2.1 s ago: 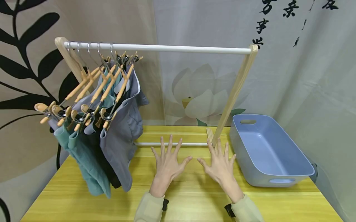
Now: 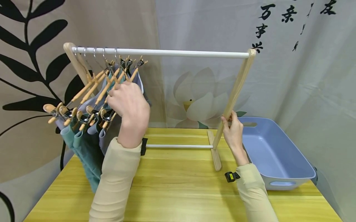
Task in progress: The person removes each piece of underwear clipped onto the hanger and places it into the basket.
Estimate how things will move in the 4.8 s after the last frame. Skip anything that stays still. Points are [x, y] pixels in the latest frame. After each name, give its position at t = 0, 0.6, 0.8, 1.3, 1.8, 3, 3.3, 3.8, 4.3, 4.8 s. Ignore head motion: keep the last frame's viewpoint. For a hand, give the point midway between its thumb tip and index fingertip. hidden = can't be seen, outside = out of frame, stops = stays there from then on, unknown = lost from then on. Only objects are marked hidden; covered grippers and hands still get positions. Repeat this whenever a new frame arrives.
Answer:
wooden clip hanger: [128, 84] [133, 84] [135, 82] [135, 78] [146, 82] [171, 112] [178, 121] [186, 129] [189, 131] [191, 134]
gray-blue underwear: [113, 133] [143, 113] [148, 113] [148, 113] [154, 120] [168, 142] [175, 151] [180, 159] [182, 160] [184, 162]
left hand: [123, 92] [124, 94] [127, 94] [127, 92] [134, 96] [159, 118] [166, 127] [172, 134] [175, 136] [176, 136]
right hand: [220, 114] [220, 114] [220, 114] [221, 114] [220, 114] [227, 112] [231, 109] [224, 109] [226, 114] [230, 119]

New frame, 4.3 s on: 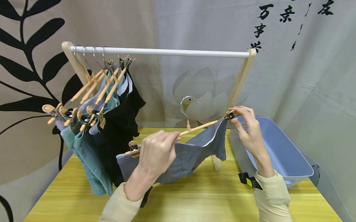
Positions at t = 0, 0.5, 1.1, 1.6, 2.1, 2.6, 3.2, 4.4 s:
wooden clip hanger: [190, 131] [191, 133] [192, 135] [192, 136] [195, 136] stops
gray-blue underwear: [182, 159] [185, 161] [186, 162] [187, 163] [188, 163] [189, 163] [189, 163] [167, 188]
right hand: [226, 114] [230, 118] [232, 122] [233, 124] [235, 125] [237, 125] [237, 124] [238, 121]

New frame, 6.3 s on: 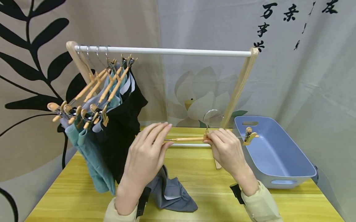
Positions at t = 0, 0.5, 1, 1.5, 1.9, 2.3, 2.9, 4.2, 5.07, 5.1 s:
wooden clip hanger: [205, 139] [208, 139] [209, 139] [210, 140] [210, 140] [210, 140] [210, 140] [205, 140] [190, 131] [189, 131]
gray-blue underwear: [165, 186] [163, 184] [164, 184] [164, 184] [164, 184] [164, 185] [164, 187] [170, 194] stops
left hand: [169, 134] [159, 135] [162, 140] [163, 141] [162, 142] [162, 142] [162, 141] [187, 141] [171, 135] [170, 135]

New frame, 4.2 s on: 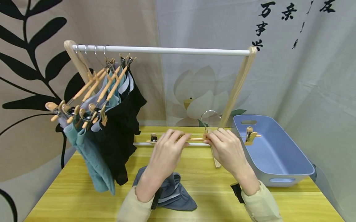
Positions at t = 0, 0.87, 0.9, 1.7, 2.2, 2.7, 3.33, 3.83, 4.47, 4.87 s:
wooden clip hanger: [204, 139] [189, 131] [188, 130] [179, 119] [177, 111] [176, 102] [180, 85] [184, 79] [195, 81] [199, 84]
gray-blue underwear: [171, 192] [171, 192] [171, 192] [165, 192] [186, 179] [229, 143] [266, 135] [266, 144] [259, 152] [261, 156]
left hand: [186, 140] [170, 134] [169, 134] [160, 124] [156, 116] [156, 106] [160, 90] [165, 83] [176, 86] [182, 89]
right hand: [202, 139] [160, 172] [158, 175] [161, 194] [184, 174] [229, 138] [266, 128] [262, 136] [254, 142] [252, 147]

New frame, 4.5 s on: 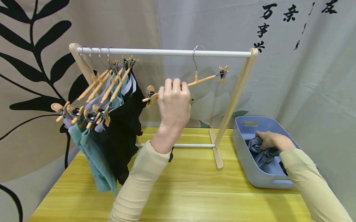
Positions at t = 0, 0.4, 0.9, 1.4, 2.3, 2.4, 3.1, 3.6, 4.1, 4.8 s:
wooden clip hanger: [196, 82] [201, 85] [204, 85] [203, 83] [205, 85] stops
gray-blue underwear: [260, 152] [262, 157] [269, 157] stops
black underwear: [121, 133] [121, 133] [121, 133] [121, 133] [121, 133] [121, 133] [121, 133] [111, 137] [111, 135] [110, 133]
left hand: [178, 87] [184, 90] [190, 89] [199, 88] [182, 95] [174, 93] [135, 82] [128, 85] [119, 86] [117, 91]
right hand: [256, 143] [254, 148] [247, 130] [233, 109] [226, 109] stops

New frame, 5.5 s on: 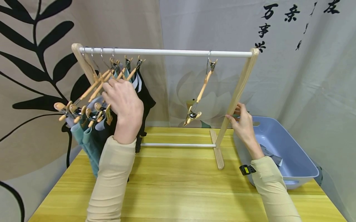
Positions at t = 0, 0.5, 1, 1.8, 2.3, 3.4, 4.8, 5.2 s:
wooden clip hanger: [126, 82] [128, 81] [131, 80] [133, 77] [134, 77] [142, 80] [158, 88] [161, 93]
black underwear: [111, 133] [112, 132] [143, 114] [149, 108] [151, 108] [155, 111] [163, 121] [165, 124]
left hand: [118, 89] [120, 89] [123, 89] [125, 87] [126, 86] [132, 87] [145, 95] [149, 100]

